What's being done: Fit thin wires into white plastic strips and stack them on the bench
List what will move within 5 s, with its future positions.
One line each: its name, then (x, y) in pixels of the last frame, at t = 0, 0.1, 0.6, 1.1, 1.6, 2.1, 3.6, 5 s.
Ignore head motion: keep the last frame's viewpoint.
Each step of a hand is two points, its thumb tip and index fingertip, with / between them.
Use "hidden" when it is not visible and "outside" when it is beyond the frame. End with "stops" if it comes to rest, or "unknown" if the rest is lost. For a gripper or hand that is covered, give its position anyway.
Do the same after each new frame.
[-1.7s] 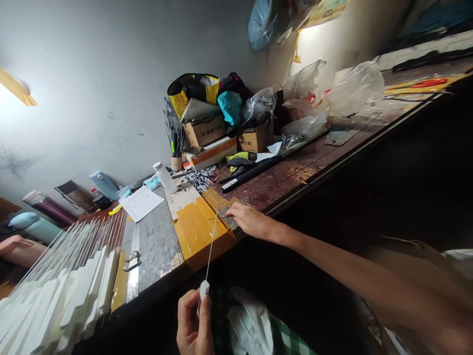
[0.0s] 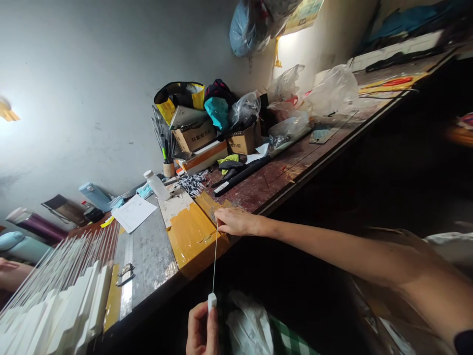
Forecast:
white plastic strip with thin wire: (212, 304) (212, 305) (213, 305) (217, 303) (204, 305) (192, 312) (229, 273) (233, 277)
left hand: (215, 307)/(210, 306) (214, 308)/(210, 307) (215, 308)/(211, 307) (219, 307)/(215, 305) (202, 309)/(200, 306) (216, 313)/(214, 308) (228, 286)/(232, 282) (226, 267)/(230, 266)
right hand: (217, 228)/(219, 225) (217, 229)/(218, 225) (214, 223)/(213, 221) (226, 227)/(220, 233) (217, 228)/(219, 231) (245, 275)/(239, 279) (227, 221)/(224, 225) (250, 251)/(249, 258)

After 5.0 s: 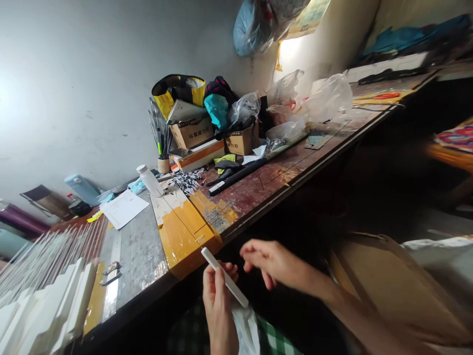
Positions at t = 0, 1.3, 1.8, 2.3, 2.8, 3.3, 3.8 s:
white plastic strip with thin wire: (225, 277) (233, 263) (232, 264) (235, 268) stops
left hand: (219, 267)/(222, 266) (222, 249)/(225, 251) (220, 250)/(224, 252) (223, 250)/(228, 253) (224, 251)/(229, 256) stops
right hand: (244, 252)/(242, 259) (274, 288)/(272, 293) (272, 290)/(268, 294) (279, 297)/(274, 302) (283, 300)/(280, 309) (281, 299)/(281, 319) (282, 297)/(281, 316)

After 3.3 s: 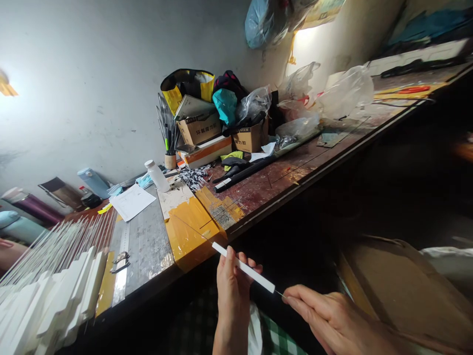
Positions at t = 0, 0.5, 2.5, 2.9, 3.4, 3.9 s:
white plastic strip with thin wire: (244, 267) (244, 266) (223, 277) (245, 294) (247, 297) (252, 299)
left hand: (233, 246)/(235, 254) (232, 247)/(237, 254) (213, 251)/(235, 259) (241, 292)/(250, 303) (248, 305)/(248, 298) (250, 307)/(252, 300)

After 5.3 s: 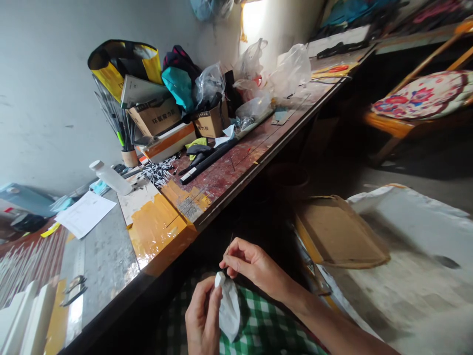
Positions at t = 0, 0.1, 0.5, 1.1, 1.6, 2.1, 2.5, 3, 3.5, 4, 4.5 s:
white plastic strip with thin wire: (219, 283) (217, 282) (219, 286) (217, 289) (189, 285) (170, 306) (167, 325) (167, 312) (155, 294) outside outside
left hand: (218, 289)/(220, 280) (217, 288)/(220, 279) (219, 290)/(223, 285) (219, 294)/(215, 284) (192, 288)/(192, 279) (162, 293)/(181, 284) (157, 294)/(181, 295) (165, 297)/(173, 300) (158, 297)/(154, 291) (90, 351)/(103, 348) outside
right hand: (223, 257)/(226, 260) (223, 258)/(222, 258) (223, 262)/(221, 263) (222, 254)/(228, 262) (209, 228)/(211, 236) (184, 209)/(181, 215) (183, 251)/(172, 260) (195, 281)/(184, 293) (193, 214)/(188, 220) (145, 274)/(133, 277) (74, 327)/(60, 327)

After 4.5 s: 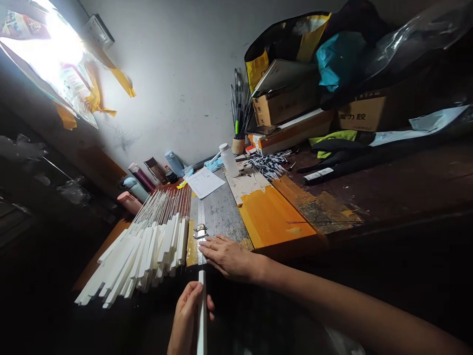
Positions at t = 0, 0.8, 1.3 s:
white plastic strip with thin wire: (202, 311) (204, 306) (220, 347)
left hand: (203, 280)/(204, 291) (206, 281)/(206, 281) outside/(252, 348)
right hand: (209, 262)/(200, 255) (213, 254)/(202, 250) (268, 316)/(262, 323)

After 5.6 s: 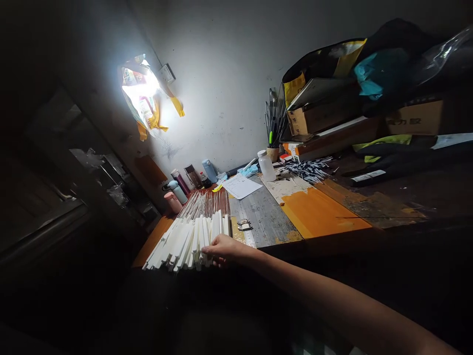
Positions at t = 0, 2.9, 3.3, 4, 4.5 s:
white plastic strip with thin wire: (214, 240) (339, 295) outside outside (387, 309)
right hand: (201, 248)/(212, 259) (371, 165)/(354, 187) (424, 285)/(395, 282) (457, 278)/(449, 282) outside/(451, 346)

